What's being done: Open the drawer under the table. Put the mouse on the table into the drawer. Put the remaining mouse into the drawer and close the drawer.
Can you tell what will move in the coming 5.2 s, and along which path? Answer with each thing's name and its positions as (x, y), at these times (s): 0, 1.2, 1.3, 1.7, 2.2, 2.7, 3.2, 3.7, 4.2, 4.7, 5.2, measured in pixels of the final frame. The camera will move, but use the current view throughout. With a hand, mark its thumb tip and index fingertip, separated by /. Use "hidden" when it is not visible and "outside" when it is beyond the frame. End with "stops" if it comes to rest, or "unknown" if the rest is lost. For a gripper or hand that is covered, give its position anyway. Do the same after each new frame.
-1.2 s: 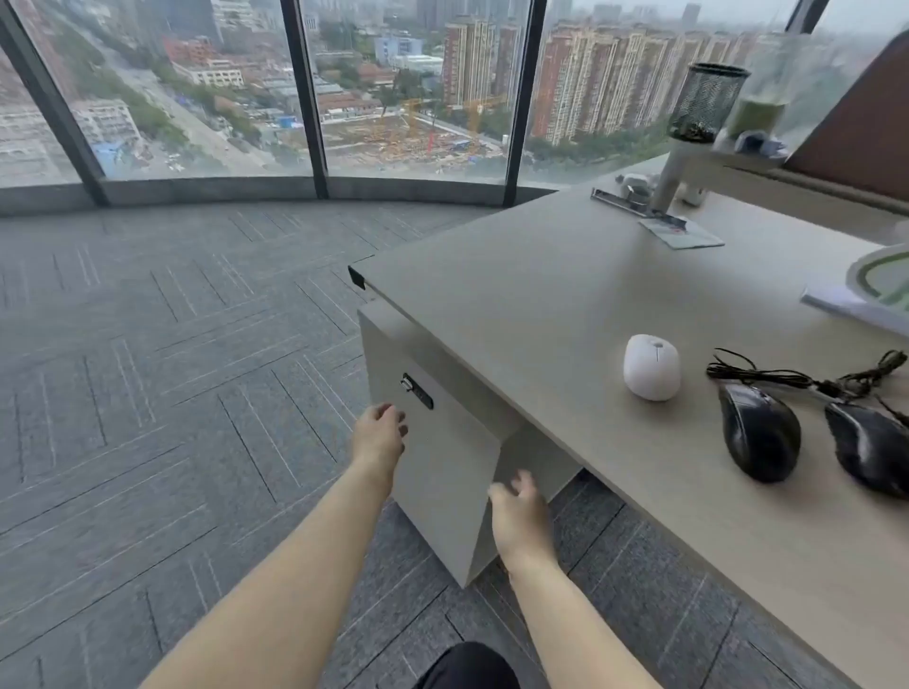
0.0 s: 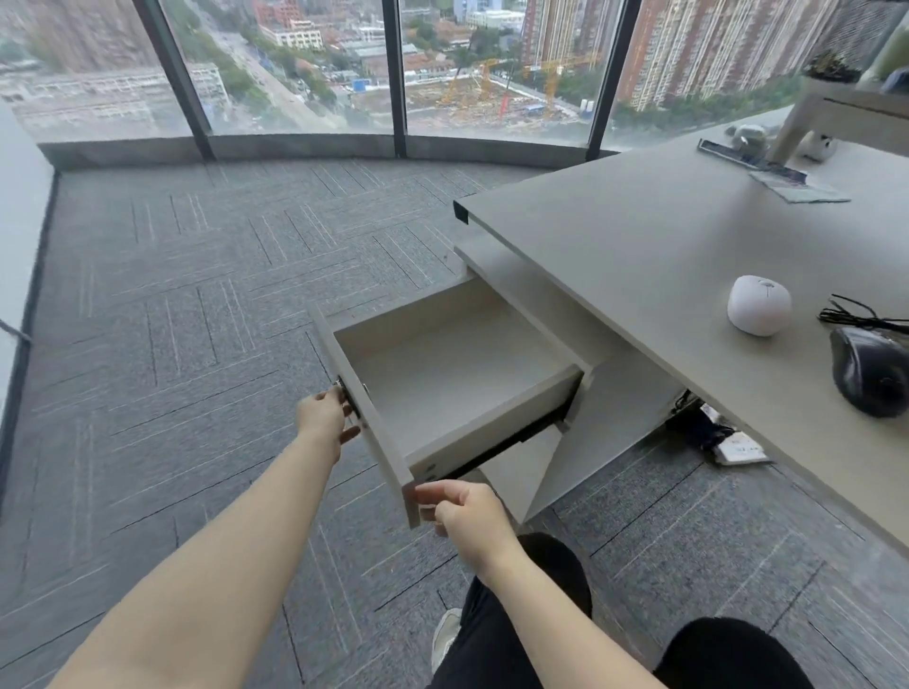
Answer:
rounded white wireless mouse: (760, 305) (778, 294) (775, 293) (625, 198) (400, 311) (423, 367) (423, 379) stops
black wired mouse: (869, 369) (860, 346) (865, 348) (881, 201) (496, 289) (490, 372) (497, 376) (505, 380) stops
black and gray wired mouse: outside outside outside outside outside outside outside outside outside (719, 44) (355, 335)
flat white wireless mouse: hidden outside outside outside outside outside outside outside outside (831, 218) (428, 364)
left hand: (339, 386)/(350, 389) (799, 313)/(761, 269) (783, 310)/(755, 278) (638, 218)/(613, 176) (412, 316)/(392, 304) (435, 373)/(412, 364) (599, 248)/(603, 236) outside outside (652, 127)/(608, 26) (380, 357)/(350, 330)
right hand: (440, 511)/(410, 499) (838, 357)/(898, 317) (858, 365)/(902, 319) (846, 230)/(890, 151) (491, 303)/(496, 263) (495, 387)/(494, 355) (682, 267)/(668, 253) outside outside (737, 247)/(788, 179) (436, 383)/(443, 354)

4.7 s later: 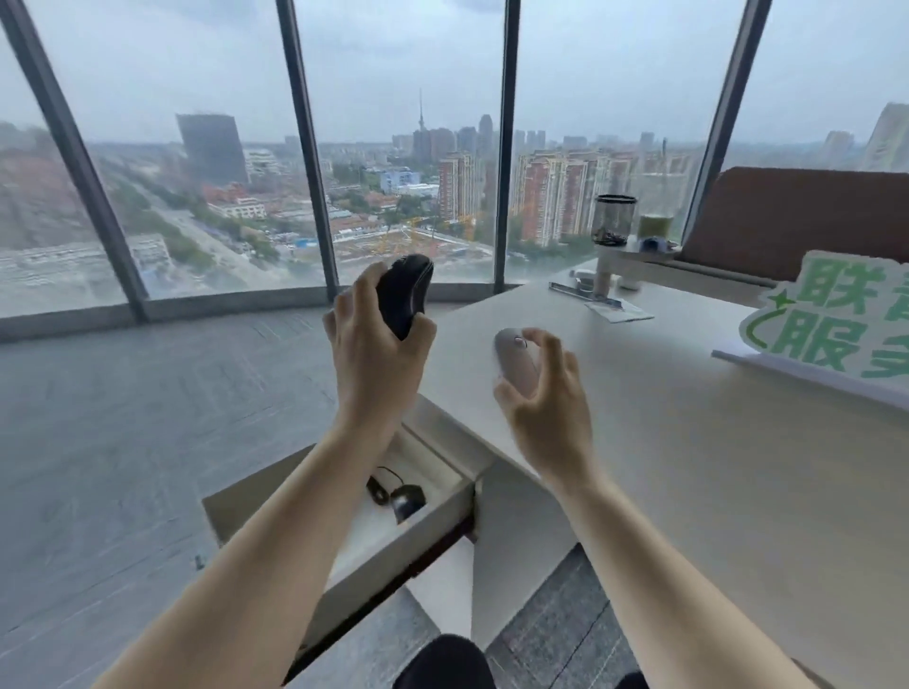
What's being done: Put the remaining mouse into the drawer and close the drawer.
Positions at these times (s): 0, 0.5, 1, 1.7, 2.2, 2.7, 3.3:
beige desk drawer: (348, 533) (348, 533) (348, 533) (348, 533) (355, 511) (399, 475) (427, 469)
black and gray wired mouse: (403, 294) (241, 475) (254, 510) (208, 549) (208, 549) (208, 549) hidden
flat white wireless mouse: (517, 361) (315, 493) (326, 515) (272, 538) (272, 538) hidden hidden
left hand: (420, 316)/(386, 265) (281, 494)/(254, 473) (311, 545)/(276, 533) (167, 572)/(167, 556) (245, 569)/(266, 538) (378, 499)/(386, 468) (425, 476)/(421, 453)
right hand: (501, 376)/(518, 333) (335, 511)/(344, 482) (361, 542)/(364, 506) (215, 646)/(260, 639) (278, 631)/(311, 630) (417, 524)/(445, 532) (462, 490)/(490, 493)

